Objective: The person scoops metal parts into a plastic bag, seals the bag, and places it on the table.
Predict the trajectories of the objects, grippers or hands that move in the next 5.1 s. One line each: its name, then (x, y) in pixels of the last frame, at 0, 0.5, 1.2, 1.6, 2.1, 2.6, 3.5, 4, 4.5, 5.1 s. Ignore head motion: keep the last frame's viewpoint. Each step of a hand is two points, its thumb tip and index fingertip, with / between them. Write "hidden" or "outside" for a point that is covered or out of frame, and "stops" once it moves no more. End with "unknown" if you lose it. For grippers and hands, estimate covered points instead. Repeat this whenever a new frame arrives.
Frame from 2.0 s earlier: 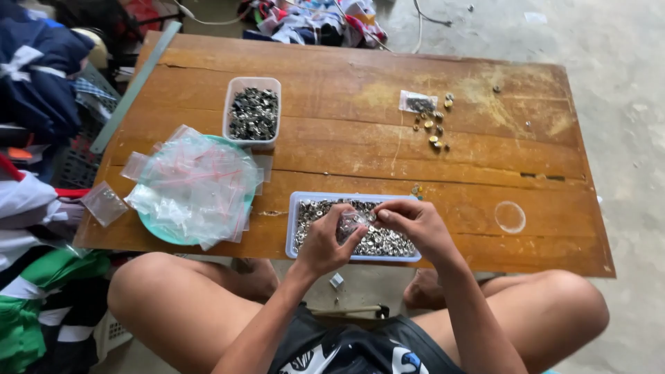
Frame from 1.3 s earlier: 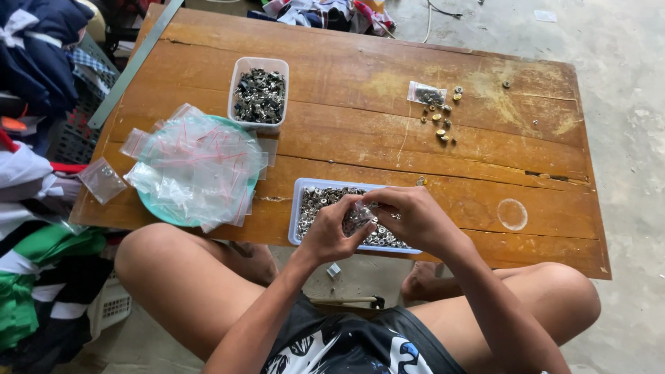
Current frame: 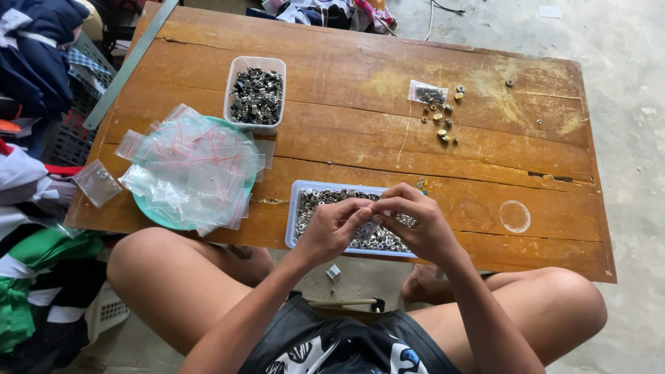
small zip bag filled with metal parts: (365, 225) (355, 192) (330, 164) (329, 164) (335, 136) (331, 120) (321, 119) stops
small clear zip bag: hidden hidden hidden hidden hidden hidden hidden hidden (228, 185) (377, 246)
left hand: (369, 210)/(379, 206) (355, 188)/(361, 186) (338, 165)/(340, 153) (340, 166)/(342, 152) (344, 183)/(341, 157) (343, 194)/(342, 177) (300, 195)/(300, 186) (233, 189)/(223, 179) (223, 187)/(224, 180) (366, 239)/(376, 215)
right hand: (375, 215)/(370, 209) (366, 188)/(366, 184) (350, 162)/(345, 156) (348, 165)/(347, 164) (345, 127)/(347, 120) (336, 109)/(335, 98) (372, 149)/(364, 133) (404, 231)/(398, 215) (396, 244)/(388, 230) (388, 239)/(392, 202)

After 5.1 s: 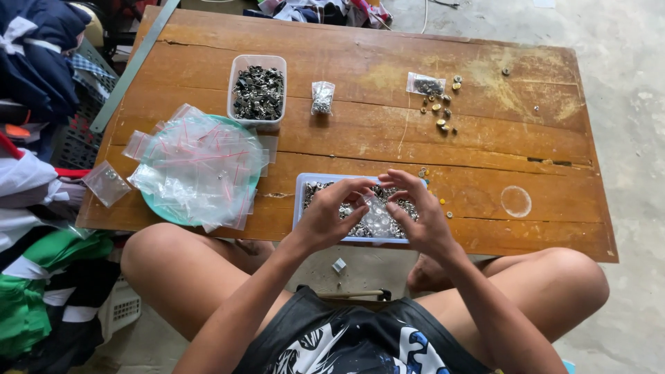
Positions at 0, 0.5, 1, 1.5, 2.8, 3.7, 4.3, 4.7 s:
small clear zip bag: (376, 211) (372, 211) (360, 207) (368, 209) (367, 217) (359, 201) (369, 213) (349, 193)
left hand: (365, 207)/(374, 181) (371, 199)/(377, 190) (366, 202)/(368, 196) (365, 207)/(374, 197) (363, 206)/(368, 203) (369, 213)/(365, 174) (373, 223)/(384, 200) (357, 203)/(361, 176)
right hand: (386, 204)/(389, 169) (383, 201)/(380, 195) (374, 211)/(366, 196) (370, 218)/(370, 205) (377, 208)/(372, 203) (374, 215)/(370, 196) (361, 231)/(363, 223) (386, 208)/(379, 203)

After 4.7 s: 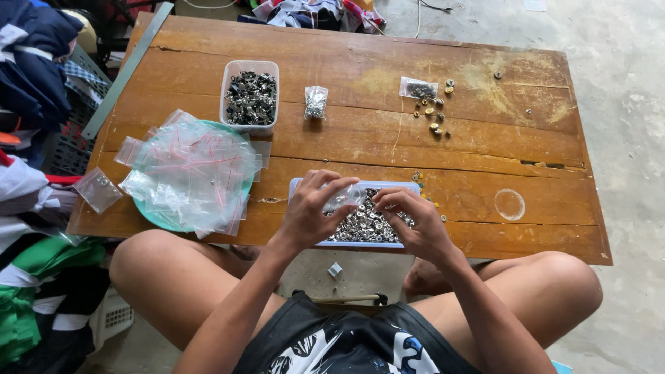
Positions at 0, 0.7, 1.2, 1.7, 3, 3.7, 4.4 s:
small clear zip bag: (346, 197) (339, 198) (342, 205) (345, 208) (355, 213) (355, 210) (341, 196)
left hand: (354, 207)/(358, 180) (350, 213)/(349, 176) (359, 222)/(355, 190) (358, 225)/(355, 195) (372, 226)/(365, 197) (379, 229)/(371, 188) (363, 213)/(353, 171)
right hand: (383, 211)/(376, 206) (365, 215)/(356, 212) (375, 208)/(366, 197) (377, 210)/(370, 198) (371, 213)/(369, 198) (371, 215)/(364, 210) (377, 220)/(376, 198)

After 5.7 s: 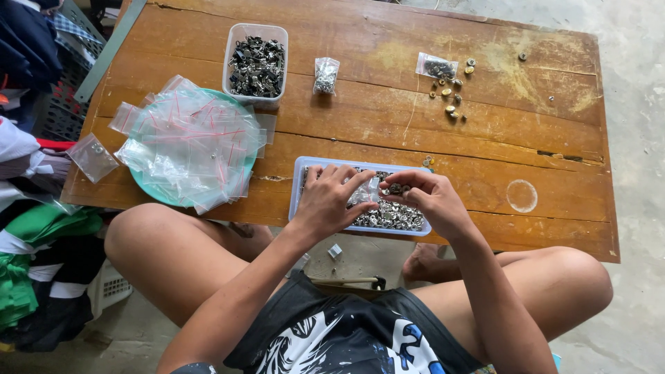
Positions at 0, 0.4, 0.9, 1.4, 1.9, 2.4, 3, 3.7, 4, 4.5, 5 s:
small clear zip bag: (364, 192) (364, 194) (366, 197) (356, 183) (352, 174) (358, 184) (360, 187) (365, 194) (366, 192) (365, 193) (349, 171)
left hand: (373, 205)/(375, 173) (376, 206)/(372, 177) (379, 209)/(378, 176) (374, 192)/(371, 163) (376, 192)/(366, 146) (375, 196)/(371, 159) (371, 199)/(371, 163) (371, 204)/(371, 174) (373, 202)/(371, 174) (376, 204)/(374, 175) (362, 176)/(361, 148)
right hand: (405, 194)/(387, 178) (389, 198)/(383, 175) (388, 196)/(386, 179) (403, 185)/(391, 177) (370, 203)/(368, 181) (386, 195)/(382, 184) (392, 188)/(391, 177) (396, 190)/(385, 179) (394, 192)/(385, 176) (393, 185)/(389, 174) (357, 211)/(353, 191)

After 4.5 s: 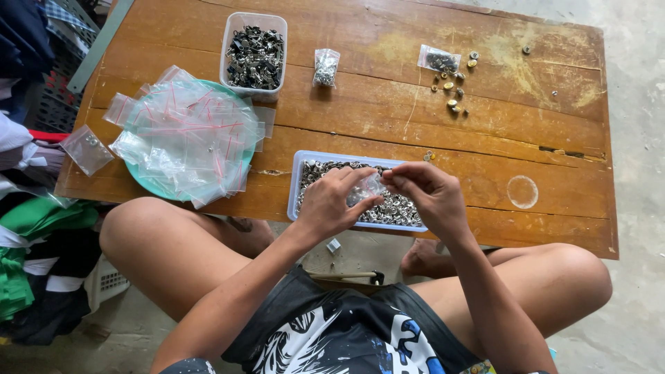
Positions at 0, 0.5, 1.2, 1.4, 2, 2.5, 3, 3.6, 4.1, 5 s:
small clear zip bag: (366, 189) (350, 166) (358, 178) (357, 178) (365, 189) (367, 191) (355, 171) (341, 161) (355, 174) (366, 189)
left hand: (378, 200)/(376, 171) (364, 172)/(362, 142) (378, 188)/(374, 152) (377, 190)/(375, 152) (376, 200)/(372, 169) (379, 201)/(377, 172) (365, 182)/(368, 166) (348, 165)/(353, 147) (369, 185)/(363, 157) (378, 200)/(367, 175)
right hand: (395, 181)/(391, 170) (357, 207)/(354, 186) (386, 184)/(385, 175) (393, 178)/(388, 172) (393, 188)/(384, 172) (385, 191)/(384, 175) (405, 172)/(399, 164) (360, 198)/(354, 196) (382, 188)/(378, 179) (391, 191)/(380, 173)

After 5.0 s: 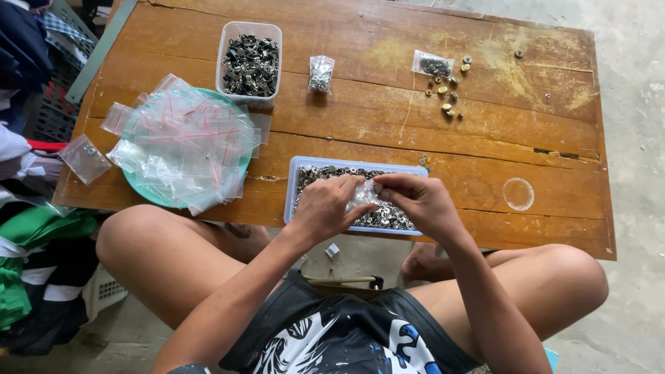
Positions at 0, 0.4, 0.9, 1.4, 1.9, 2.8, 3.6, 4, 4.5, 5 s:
small clear zip bag: (363, 194) (362, 194) (347, 179) (343, 173) (348, 177) (360, 195) (361, 195) (361, 195) (347, 182) (346, 175)
left hand: (375, 205)/(364, 180) (377, 206)/(365, 184) (362, 187)/(353, 168) (365, 187)/(349, 162) (365, 187)/(361, 166) (371, 205)/(365, 184) (375, 205)/(369, 188) (375, 204)/(371, 186) (365, 191)/(357, 176) (363, 183)/(356, 166)
right hand: (387, 196)/(376, 178) (384, 192)/(380, 176) (404, 186)/(387, 180) (392, 191)/(387, 184) (378, 195)/(370, 181) (397, 186)/(383, 169) (383, 189)/(377, 178) (387, 187)/(383, 176) (366, 204)/(359, 184) (377, 192)/(369, 186)

